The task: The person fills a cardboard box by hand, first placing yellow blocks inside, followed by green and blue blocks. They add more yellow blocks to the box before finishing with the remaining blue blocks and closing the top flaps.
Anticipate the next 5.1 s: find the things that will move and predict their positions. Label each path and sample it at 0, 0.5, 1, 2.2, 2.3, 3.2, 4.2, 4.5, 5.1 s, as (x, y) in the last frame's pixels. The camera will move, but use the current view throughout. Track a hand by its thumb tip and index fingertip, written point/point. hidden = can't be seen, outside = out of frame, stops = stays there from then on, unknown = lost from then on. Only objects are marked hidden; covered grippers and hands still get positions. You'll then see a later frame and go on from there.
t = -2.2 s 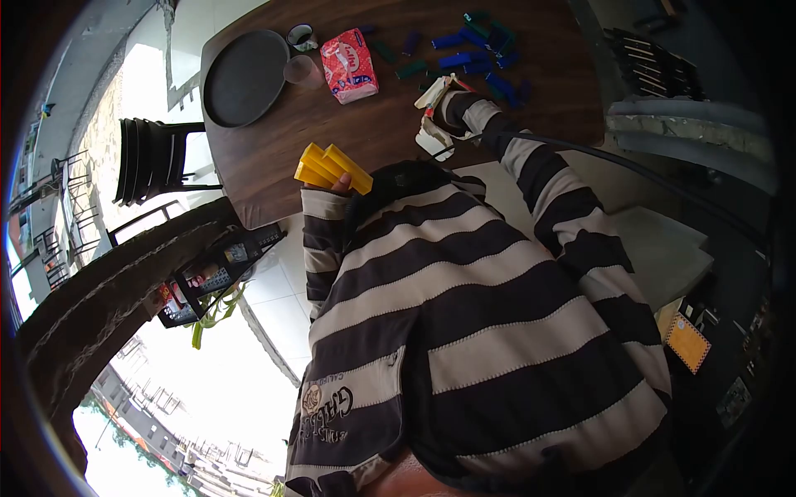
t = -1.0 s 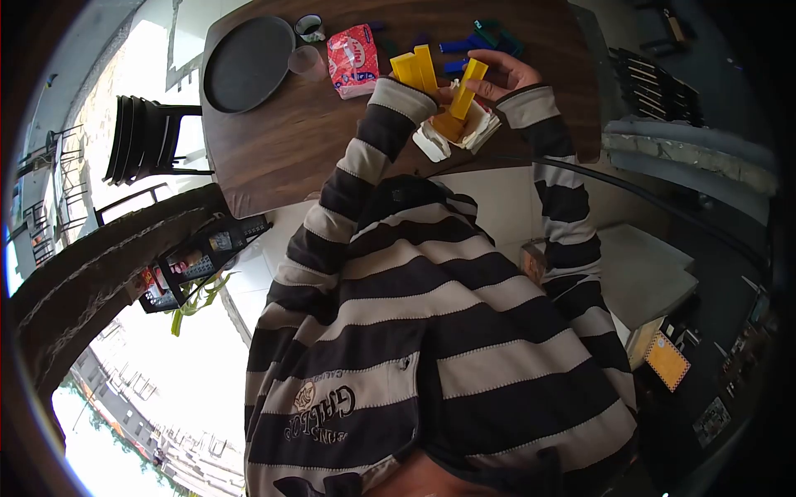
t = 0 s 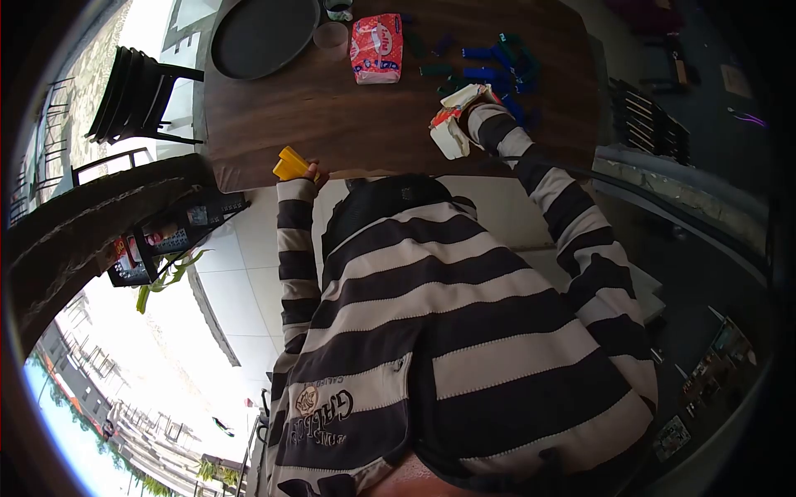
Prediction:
red and white cardboard box: (459, 119) (459, 119) (459, 119) (459, 119) (459, 119) (477, 123) (461, 133) (453, 136) (455, 144)
bunch of yellow blocks: (291, 164) (297, 160) (300, 157) (392, 86) (391, 90) (490, 134) hidden hidden (464, 121)
left hand: (310, 164)/(308, 159) (317, 160)/(312, 155) (321, 161)/(314, 155) (400, 81)/(407, 83) (399, 84)/(408, 87) (461, 85)/(456, 74) (448, 103)/(464, 104) (446, 109)/(462, 110) (447, 132)/(449, 116)
right hand: (464, 121)/(459, 109) (467, 124)/(460, 114) (464, 123)/(456, 114) (458, 124)/(456, 109) (453, 121)/(451, 109) (504, 137)/(508, 122) (448, 126)/(451, 123) (449, 127)/(449, 123) (505, 104)/(490, 104)

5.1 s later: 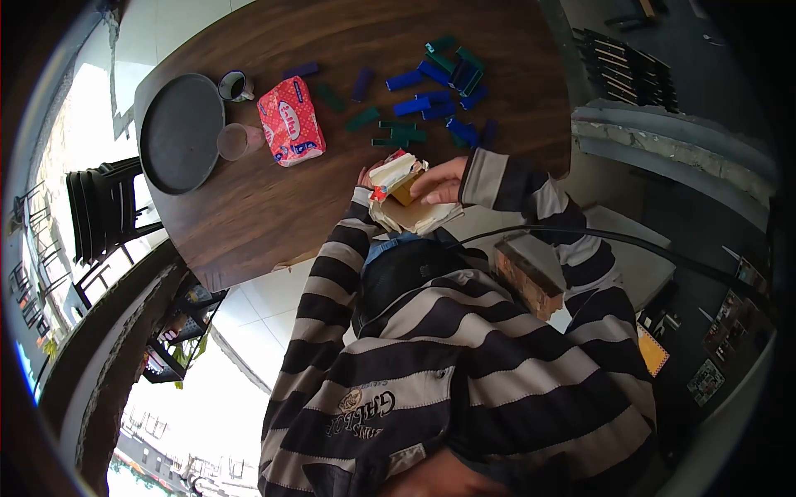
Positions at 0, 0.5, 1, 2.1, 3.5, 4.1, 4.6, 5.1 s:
bunch of green blocks: (458, 61) (459, 56) (464, 55) (434, 39) (421, 213) (398, 185) (395, 182) (393, 218)
green block: hidden hidden hidden hidden (308, 242) (263, 264) (261, 257) (300, 232)
left hand: (398, 182)/(396, 162) (390, 184)/(389, 166) (392, 184)/(387, 165) (354, 213)/(349, 199) (326, 249)/(321, 230) (276, 265)/(272, 252) (275, 257)/(270, 245) (318, 239)/(306, 228)
right hand: (432, 194)/(417, 189) (466, 84)/(483, 76) (470, 65)/(480, 53) (429, 53)/(438, 38) (414, 226)/(433, 202) (387, 194)/(404, 171) (387, 184)/(395, 166) (446, 195)/(458, 187)

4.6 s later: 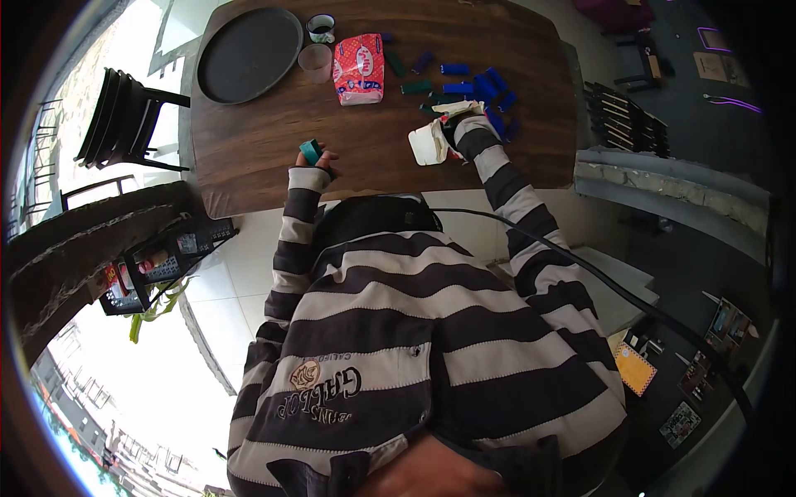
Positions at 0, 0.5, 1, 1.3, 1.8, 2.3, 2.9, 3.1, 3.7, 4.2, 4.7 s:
green block: (311, 152) (354, 143) (424, 123) stops
green block: hidden (517, 111) (442, 126) (446, 128) (442, 131) stops
left hand: (327, 152)/(322, 145) (371, 152)/(359, 144) (444, 140)/(422, 125) (444, 140)/(422, 128) stops
right hand: (441, 126)/(448, 116) (505, 115)/(511, 118) (449, 138)/(455, 133) (452, 137)/(454, 131) (442, 133)/(442, 121) (442, 134)/(440, 122) (440, 139)/(439, 125) (438, 140)/(438, 128) (435, 137)/(437, 122) (437, 141)/(440, 126) (437, 139)/(438, 128)

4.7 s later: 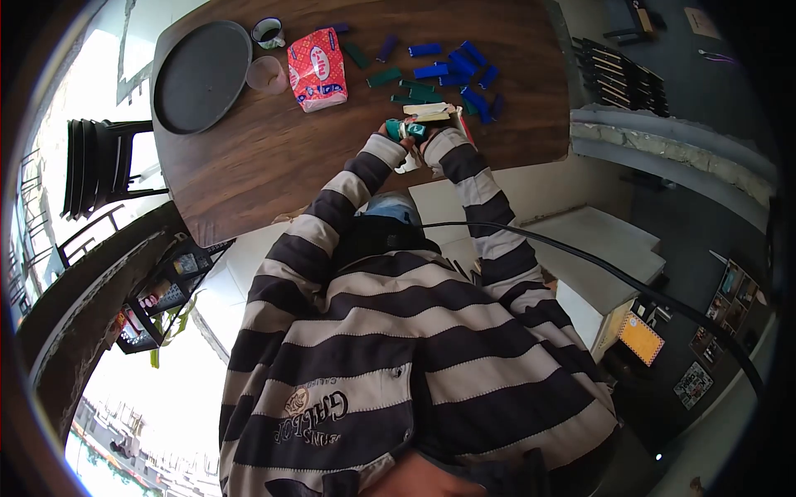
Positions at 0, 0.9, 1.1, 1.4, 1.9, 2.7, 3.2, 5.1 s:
green block: (394, 128) (380, 125) (384, 124) (429, 152) (361, 147) (350, 158) (358, 155) (411, 145)
green block: (415, 130) (522, 138) (522, 135) (449, 154) (378, 139) (364, 154) (373, 151) (434, 138)
left hand: (411, 138)/(400, 126) (404, 135)/(387, 129) (413, 135)/(393, 127) (459, 175)/(448, 146) (385, 157)/(373, 148) (372, 166)/(359, 157) (381, 163)/(369, 156) (413, 141)/(403, 128)
right hand: (411, 137)/(412, 123) (497, 140)/(487, 137) (500, 141)/(490, 146) (447, 186)/(455, 185) (442, 119)/(439, 103) (419, 134)/(421, 122) (431, 146)/(433, 136) (438, 139)/(436, 128)

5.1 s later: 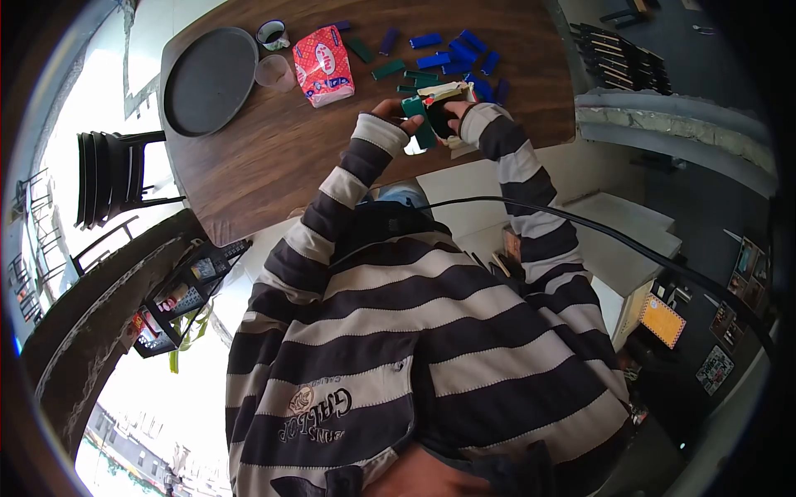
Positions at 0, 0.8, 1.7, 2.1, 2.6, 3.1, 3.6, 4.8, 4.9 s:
red and white cardboard box: (448, 117) (453, 111) (454, 101) (439, 121) stops
green block: (419, 123) (444, 112) hidden hidden hidden hidden hidden hidden hidden
green block: hidden hidden hidden hidden hidden hidden (415, 98) (313, 186) (308, 195)
row of green blocks: (420, 82) (420, 82) (420, 82) (420, 82) (420, 82) (420, 82) (420, 82) (443, 85) (457, 83)
left hand: (421, 118)/(410, 108) (439, 141)/(432, 101) (436, 138)/(437, 101) (402, 106)/(400, 87) (425, 102)/(429, 81) (424, 93)/(430, 74) (399, 102)/(406, 85) (314, 195)/(305, 186) (311, 203)/(300, 194)
right hand: (445, 120)/(443, 111) (452, 123)/(466, 116) (430, 113)/(440, 108) (466, 114)/(453, 109) (484, 96)/(483, 86) (474, 94)/(476, 81) (460, 98)/(454, 86) (451, 94)/(449, 61) (461, 90)/(468, 59)

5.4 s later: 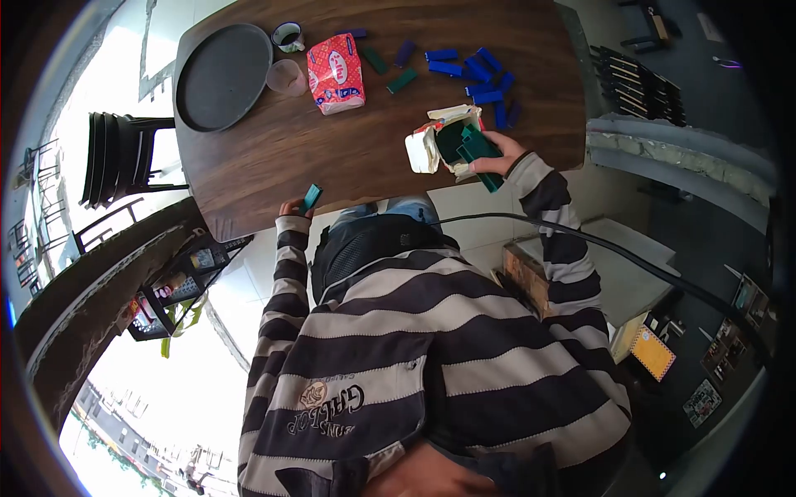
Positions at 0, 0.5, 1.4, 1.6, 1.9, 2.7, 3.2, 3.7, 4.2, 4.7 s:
green block: (310, 198) (322, 189) (366, 174) (385, 177) (373, 171) (326, 184) (312, 191) stops
row of green blocks: (480, 155) (451, 140) (450, 133) hidden hidden hidden hidden hidden hidden hidden
left hand: (311, 209)/(302, 201) (325, 202)/(314, 190) (363, 192)/(351, 175) (376, 192)/(366, 175) (367, 189)/(358, 172) (326, 200)/(317, 188) (314, 206)/(305, 197) stops
right hand: (477, 161)/(477, 137) (456, 144)/(467, 135) (462, 132)/(470, 127) (459, 128)/(467, 124) (459, 125)/(466, 121) (454, 119)/(467, 115) (447, 133)/(457, 123) (441, 133)/(446, 134) (449, 133)/(455, 128) (451, 137)/(456, 131)

